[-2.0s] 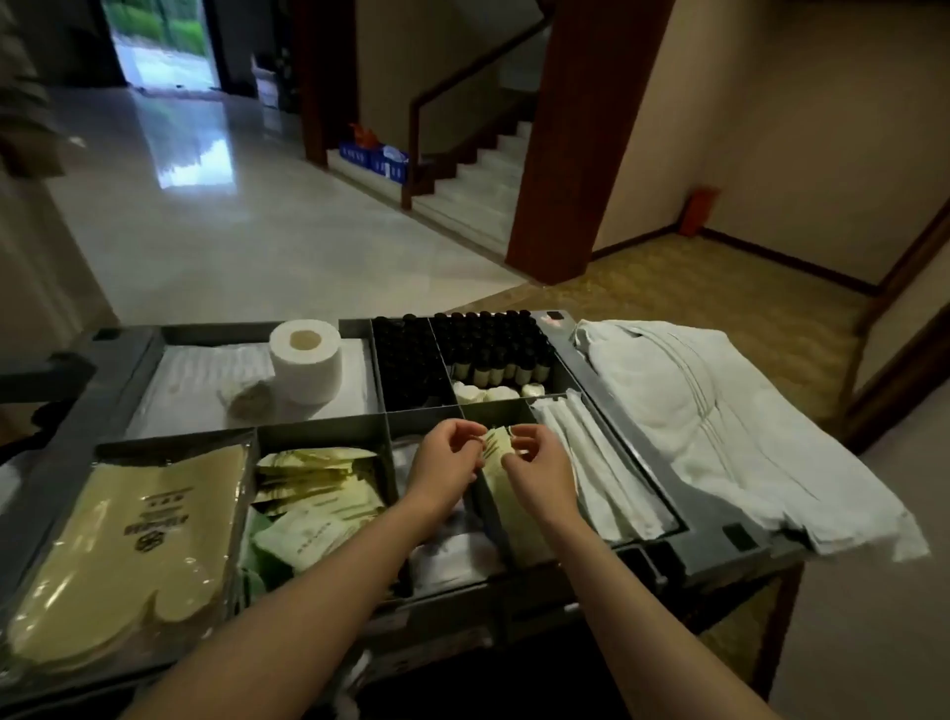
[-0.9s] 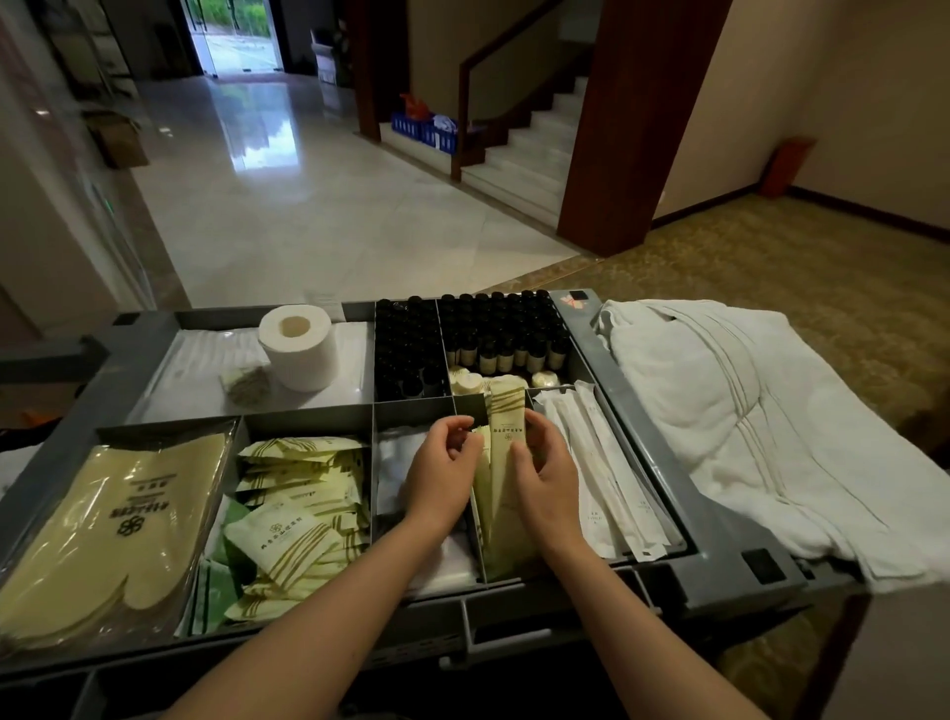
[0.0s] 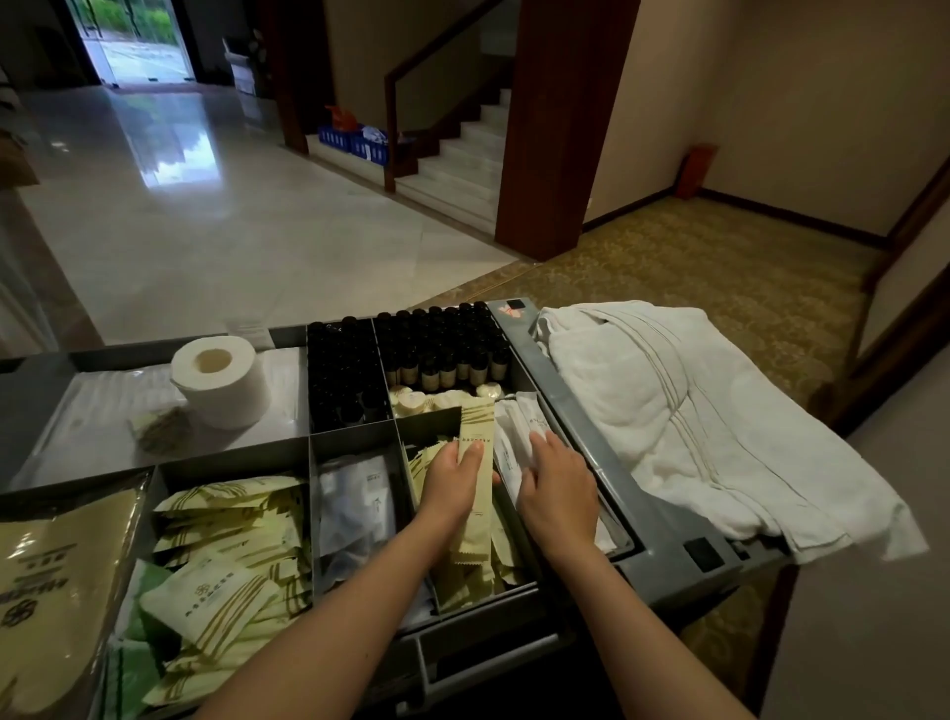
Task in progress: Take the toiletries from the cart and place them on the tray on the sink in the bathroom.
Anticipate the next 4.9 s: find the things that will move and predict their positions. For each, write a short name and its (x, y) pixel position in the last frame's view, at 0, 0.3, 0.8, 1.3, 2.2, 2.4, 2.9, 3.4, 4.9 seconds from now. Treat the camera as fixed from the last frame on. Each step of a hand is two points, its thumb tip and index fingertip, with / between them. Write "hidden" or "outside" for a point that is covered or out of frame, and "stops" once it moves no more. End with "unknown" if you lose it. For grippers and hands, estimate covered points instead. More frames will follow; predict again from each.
long yellow toiletry packet: (475, 478) (474, 478) (471, 469) (421, 416) (358, 372) (363, 371) (363, 372) (354, 374) hidden
long white toiletry packets: (534, 442) (529, 438) (514, 401) (454, 447) (391, 410) (397, 409) (396, 410) (392, 408) outside
left hand: (474, 438)/(487, 444) (475, 439)/(487, 446) (480, 433)/(485, 434) (437, 419)/(448, 416) (378, 370)/(374, 371) (383, 373)/(378, 373) (381, 373)/(375, 373) (375, 374)/(366, 374) outside
right hand: (529, 463)/(533, 429) (531, 457)/(531, 426) (516, 402)/(504, 380) (456, 437)/(447, 389) (426, 394)/(421, 375) (430, 398)/(425, 381) (427, 404)/(427, 388) (394, 392)/(404, 382) outside

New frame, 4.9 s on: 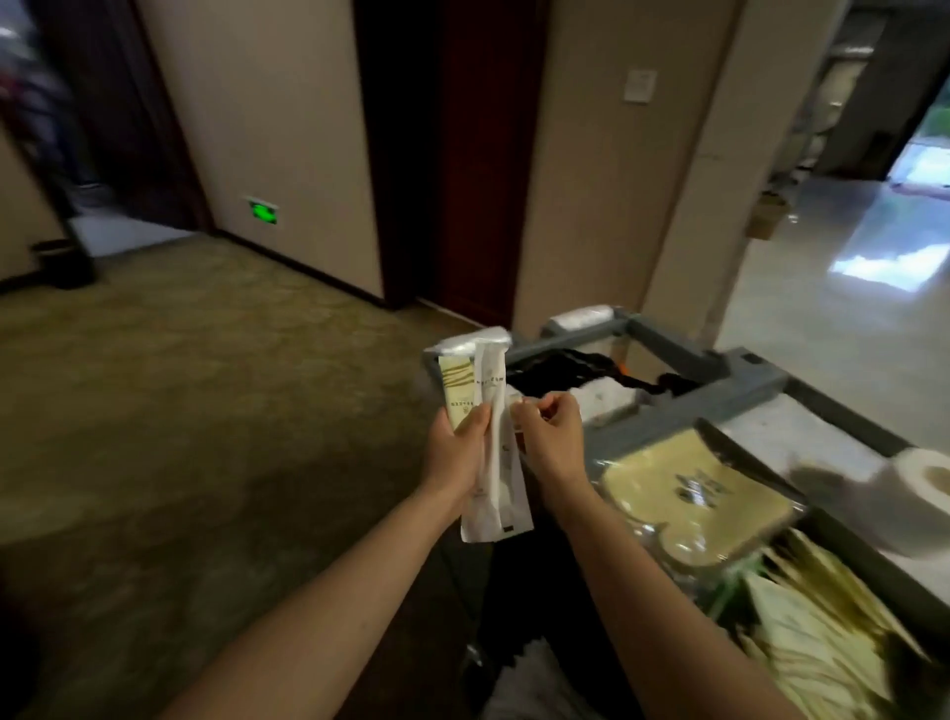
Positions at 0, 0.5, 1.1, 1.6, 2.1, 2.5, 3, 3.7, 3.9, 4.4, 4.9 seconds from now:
long yellow toiletry packet: (459, 398) (141, 430) outside outside hidden hidden hidden hidden hidden hidden hidden
long white toiletry packets: (494, 445) (203, 458) outside outside outside hidden hidden hidden hidden hidden hidden
left hand: (484, 399)/(478, 402) (171, 427)/(188, 431) outside outside unknown
right hand: (521, 408)/(535, 409) (212, 412)/(222, 411) outside outside unknown

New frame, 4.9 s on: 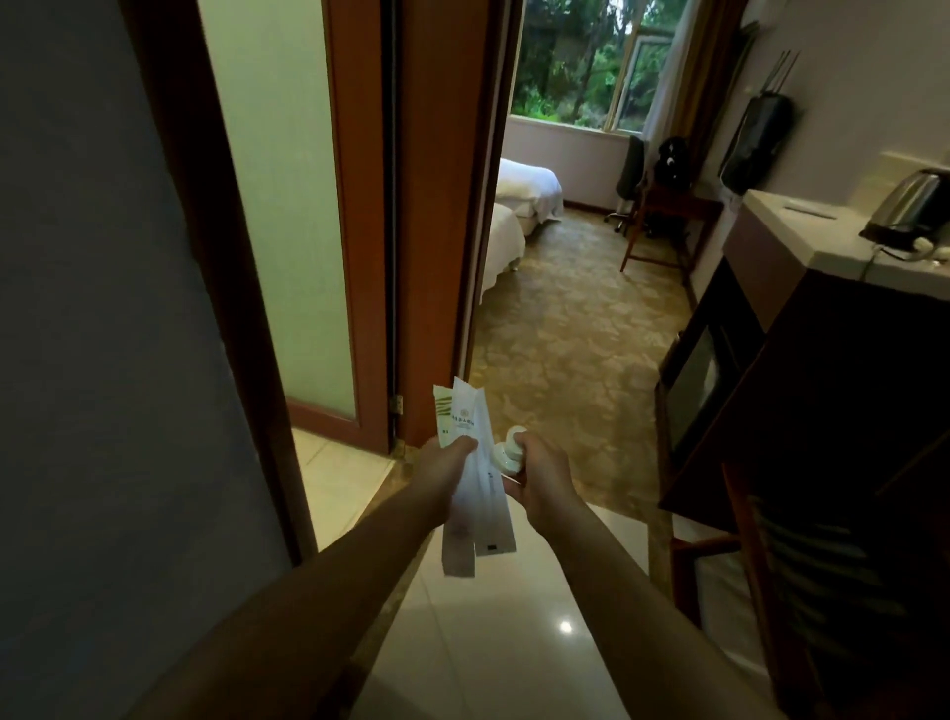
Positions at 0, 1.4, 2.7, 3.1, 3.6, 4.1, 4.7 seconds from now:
long yellow toiletry packet: (444, 420) (227, 242) outside outside outside outside outside
long white toiletry packets: (477, 478) (265, 258) outside outside outside outside outside
small round white soap: (515, 442) (270, 257) outside outside outside outside hidden
left hand: (474, 440)/(462, 439) (234, 252)/(253, 264) outside outside outside outside outside
right hand: (514, 438)/(509, 436) (254, 251)/(259, 253) outside outside outside outside outside

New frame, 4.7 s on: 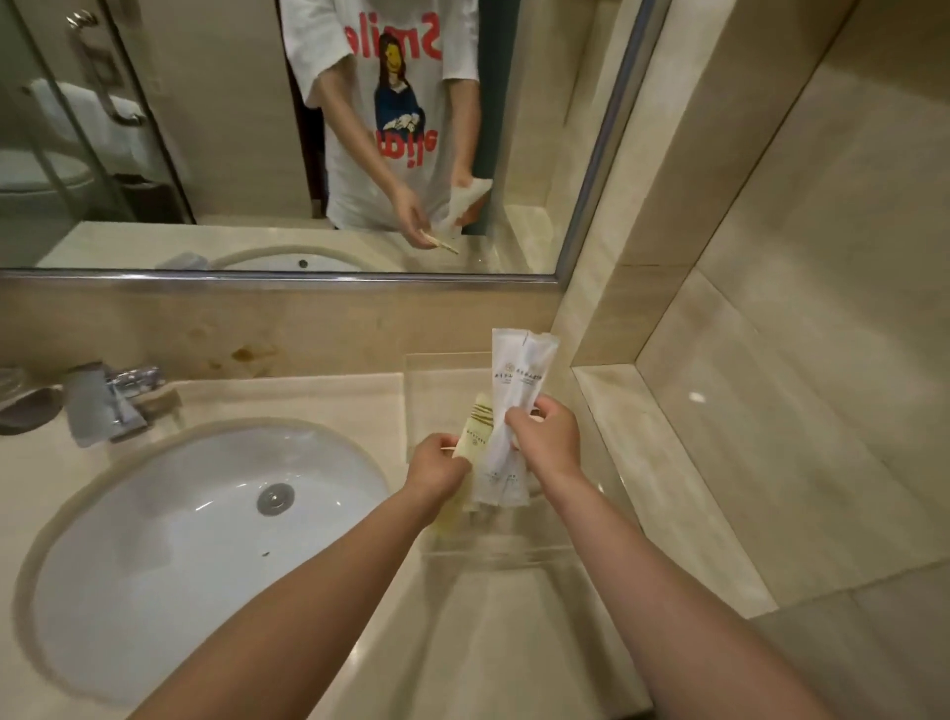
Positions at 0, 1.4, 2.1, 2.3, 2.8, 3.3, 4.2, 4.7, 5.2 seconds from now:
long yellow toiletry packet: (468, 453) (485, 527) hidden hidden hidden hidden hidden hidden hidden
long white toiletry packets: (514, 419) (467, 468) (492, 519) (499, 518) (507, 520) stops
small round white soap: hidden hidden hidden hidden (523, 464) (521, 460) (510, 466) (513, 472) (511, 481)
left hand: (461, 465)/(465, 446) (412, 457)/(424, 443) (450, 503)/(469, 491) (455, 502)/(472, 489) (515, 471)/(529, 462) (522, 474)/(518, 461) (504, 483)/(509, 478) (496, 484)/(503, 475) (496, 548)/(481, 530)
right hand: (512, 416)/(502, 411) (495, 487)/(488, 487) (515, 513)/(516, 497) (520, 496)/(518, 486) (523, 457)/(513, 460) (533, 492)/(510, 482) (541, 495)/(531, 475) (541, 493)/(536, 475) (517, 556)/(515, 535)

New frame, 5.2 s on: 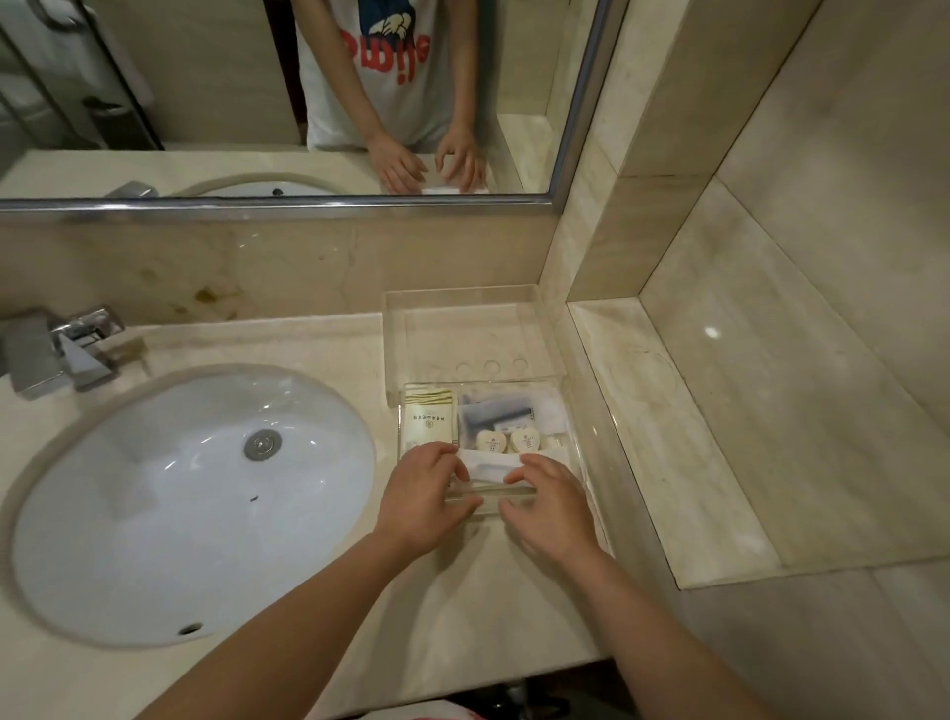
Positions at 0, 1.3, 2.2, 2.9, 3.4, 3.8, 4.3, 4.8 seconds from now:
long white toiletry packets: (491, 466) (487, 463) (484, 453) (492, 446) (479, 451) (482, 451) (477, 432) (467, 400)
clear acrylic tray: (490, 450) (488, 446) (484, 439) (489, 434) (485, 432) (487, 430) (484, 412) (476, 387)
left hand: (479, 497)/(464, 478) (453, 504)/(450, 487) (455, 492)/(450, 483) (455, 484)/(465, 451) (434, 505)/(443, 463) (433, 481)/(434, 463) (414, 454)/(429, 441) (422, 440)/(447, 407)
right hand: (502, 504)/(502, 482) (535, 492)/(512, 477) (541, 477)/(515, 456) (548, 479)/(526, 452) (492, 476)/(481, 464) (491, 476)/(474, 458) (486, 456)/(465, 434) (483, 440)/(469, 413)

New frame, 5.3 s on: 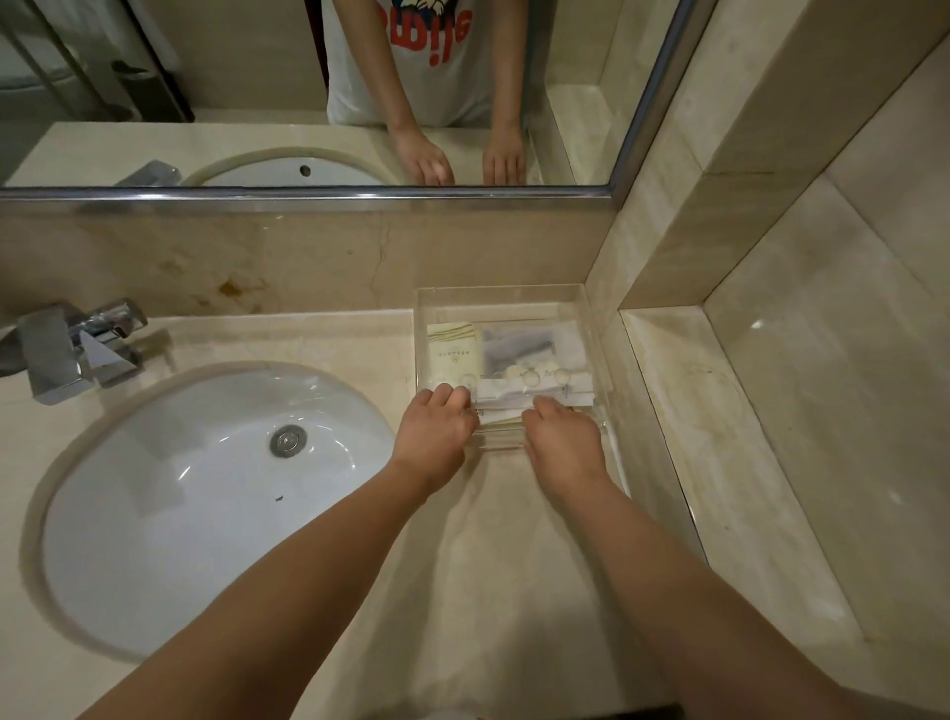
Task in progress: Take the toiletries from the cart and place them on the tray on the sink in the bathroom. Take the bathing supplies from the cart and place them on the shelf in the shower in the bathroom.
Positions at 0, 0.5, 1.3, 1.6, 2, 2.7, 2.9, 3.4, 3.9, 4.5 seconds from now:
clear acrylic tray: (508, 379) (506, 354) (507, 347) (507, 347) (507, 347) hidden hidden hidden hidden hidden
left hand: (434, 453)/(456, 438) (427, 422)/(449, 400) (485, 413)/(483, 387) (507, 426)/(510, 409) (558, 579)/(573, 565) unknown
right hand: (555, 483)/(541, 453) (544, 412)/(525, 388) (518, 416)/(518, 398) (558, 434)/(560, 414) (618, 619)/(637, 600) unknown

